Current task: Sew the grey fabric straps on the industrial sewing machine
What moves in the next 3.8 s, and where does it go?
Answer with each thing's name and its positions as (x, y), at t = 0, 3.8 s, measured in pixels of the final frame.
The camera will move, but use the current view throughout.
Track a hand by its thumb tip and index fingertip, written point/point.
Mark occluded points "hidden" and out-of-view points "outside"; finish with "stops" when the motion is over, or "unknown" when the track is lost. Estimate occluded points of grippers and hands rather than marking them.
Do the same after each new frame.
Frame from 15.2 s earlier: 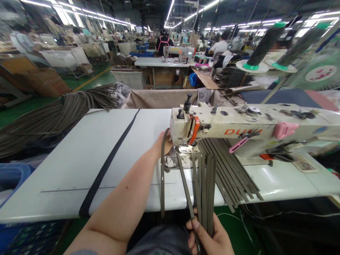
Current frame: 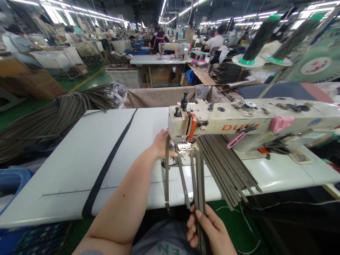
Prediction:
right hand: (195, 207)/(190, 210) (188, 203)/(190, 207)

